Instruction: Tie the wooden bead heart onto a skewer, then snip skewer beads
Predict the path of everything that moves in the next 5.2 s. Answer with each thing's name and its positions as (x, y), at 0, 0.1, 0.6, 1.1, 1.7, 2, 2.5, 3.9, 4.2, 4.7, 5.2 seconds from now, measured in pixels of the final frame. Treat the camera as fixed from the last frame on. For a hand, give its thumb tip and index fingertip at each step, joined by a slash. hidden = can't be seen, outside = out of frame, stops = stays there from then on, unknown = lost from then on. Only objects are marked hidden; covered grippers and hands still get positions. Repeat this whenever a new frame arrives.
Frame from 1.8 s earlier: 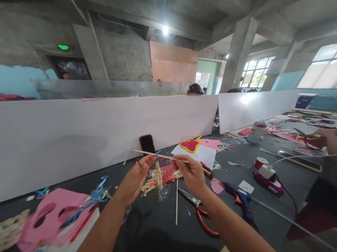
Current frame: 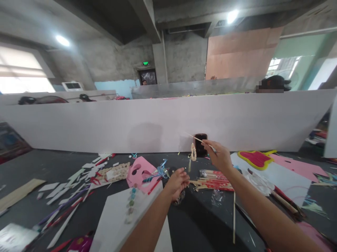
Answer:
wooden bead heart with tassel: (193, 152) (191, 152) (186, 157) (191, 166) (197, 169) (198, 164) (192, 161) (194, 162) (199, 163) (215, 163) (229, 169)
wooden skewer with red string: (203, 142) (200, 143) (190, 149) (193, 150) (207, 152) (208, 146) (195, 145) (201, 150) (208, 150) (226, 147) (242, 151)
left hand: (190, 174)/(185, 168) (187, 174)/(182, 167) (194, 166)/(185, 153) (193, 165)/(190, 160) (194, 164)/(196, 163) (194, 159)/(195, 159) (187, 157)/(187, 157) (178, 199)/(177, 177) (173, 193)/(172, 173) (200, 193)/(195, 176) (191, 187)/(194, 177)
right hand: (205, 145)/(202, 142) (203, 146)/(199, 143) (195, 155)/(192, 152) (202, 156)/(199, 152) (217, 159)/(214, 154) (218, 152)/(215, 148) (204, 147)/(202, 145) (210, 153)/(208, 151) (221, 154)/(219, 151) (242, 152)/(239, 149) (261, 158)/(257, 152)

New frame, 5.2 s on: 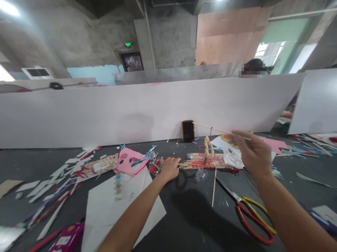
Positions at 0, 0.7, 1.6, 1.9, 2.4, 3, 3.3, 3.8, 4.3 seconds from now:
wooden bead heart with tassel: (209, 148) (220, 151) (236, 228) (251, 249) (276, 242) (322, 198) outside outside (300, 136)
wooden skewer with red string: (220, 131) (232, 135) (237, 200) (247, 218) (322, 233) outside outside outside outside
left hand: (179, 168)/(181, 160) (177, 163)/(180, 155) (250, 217)/(236, 210) (268, 240)/(247, 230) outside/(225, 240) (178, 248)/(179, 233) (174, 248)/(176, 235) (173, 250)/(177, 236) (181, 218)/(184, 204)
right hand: (235, 135)/(233, 131) (249, 141)/(245, 136) (250, 221)/(242, 212) (262, 250)/(257, 240) outside outside outside outside outside

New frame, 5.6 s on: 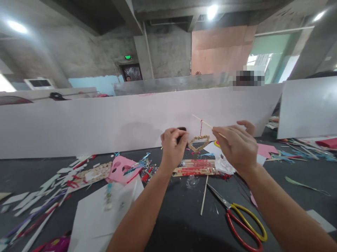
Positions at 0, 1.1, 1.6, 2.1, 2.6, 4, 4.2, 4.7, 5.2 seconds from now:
wooden bead heart with tassel: (199, 143) (188, 166) (178, 164) (163, 172) (162, 168) (163, 156) (162, 156) (159, 156) (160, 158)
wooden skewer with red string: (209, 125) (188, 160) (178, 160) (167, 158) (164, 159) (166, 145) (164, 145) (161, 146) (163, 148)
left hand: (190, 137)/(188, 134) (195, 163)/(196, 169) (181, 164)/(188, 169) (153, 171)/(151, 166) (159, 175)/(161, 159) (160, 151)/(161, 150) (159, 150)/(158, 149) (157, 168)/(156, 159) (157, 176)/(156, 165)
right hand: (216, 132)/(215, 131) (204, 184)/(201, 179) (185, 183)/(182, 177) (175, 172)/(169, 166) (174, 172)/(168, 170) (165, 145)/(164, 144) (165, 145)/(163, 144) (164, 147)/(163, 146) (165, 148)/(166, 148)

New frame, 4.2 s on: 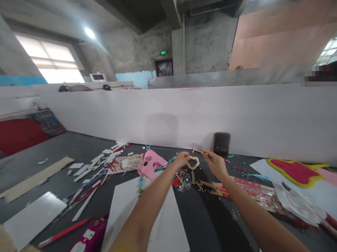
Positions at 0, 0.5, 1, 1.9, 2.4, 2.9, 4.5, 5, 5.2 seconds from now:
wooden skewer with red string: (201, 152) (195, 152) (198, 155) (201, 161) stops
pruning shears with red and cream handles: (329, 225) (329, 225) (329, 225) (329, 225) (329, 225) (329, 225) (329, 225) outside outside
crumpled white bag with red strip: (298, 205) (298, 205) (298, 205) (298, 205) (298, 205) (298, 205) outside outside outside
clear plastic wrapper: (239, 212) (239, 212) (239, 212) (239, 212) (252, 222) (268, 234) (285, 240) (285, 240) hidden
left hand: (192, 156)/(191, 154) (191, 178)/(189, 166) (190, 188)/(188, 173) (200, 212)/(202, 192) (244, 215)/(240, 213) (265, 220)/(262, 213) (245, 232)/(246, 215) outside/(271, 242) (302, 245)/(298, 232)
right hand: (204, 153)/(201, 152) (202, 155)/(199, 153) (202, 157)/(202, 156) (247, 182)/(239, 176) outside (280, 240)/(265, 233) outside unknown

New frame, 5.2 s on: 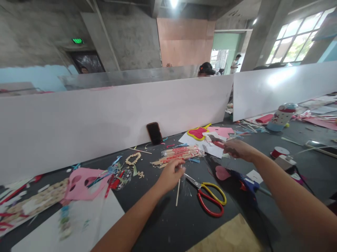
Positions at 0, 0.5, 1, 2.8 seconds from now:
pruning shears with red and cream handles: (218, 143) (211, 147) (192, 139) hidden
left hand: (185, 169)/(186, 163) (196, 135)/(194, 136) (186, 130)/(186, 130) unknown
right hand: (222, 144)/(222, 148) (220, 148)/(216, 153) (214, 146)/(212, 139) (227, 146)/(229, 146)

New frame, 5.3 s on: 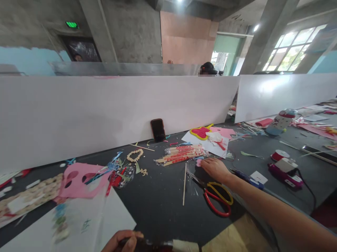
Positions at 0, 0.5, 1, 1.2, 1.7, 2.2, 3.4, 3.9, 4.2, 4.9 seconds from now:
pruning shears with red and cream handles: hidden hidden (174, 231) (180, 214) (183, 189) hidden (190, 200) (190, 200) (190, 200) hidden
right hand: (202, 166)/(201, 167) (195, 164)/(194, 158) (208, 188)/(200, 185) (201, 238)/(184, 220) (179, 203)/(176, 188) unknown

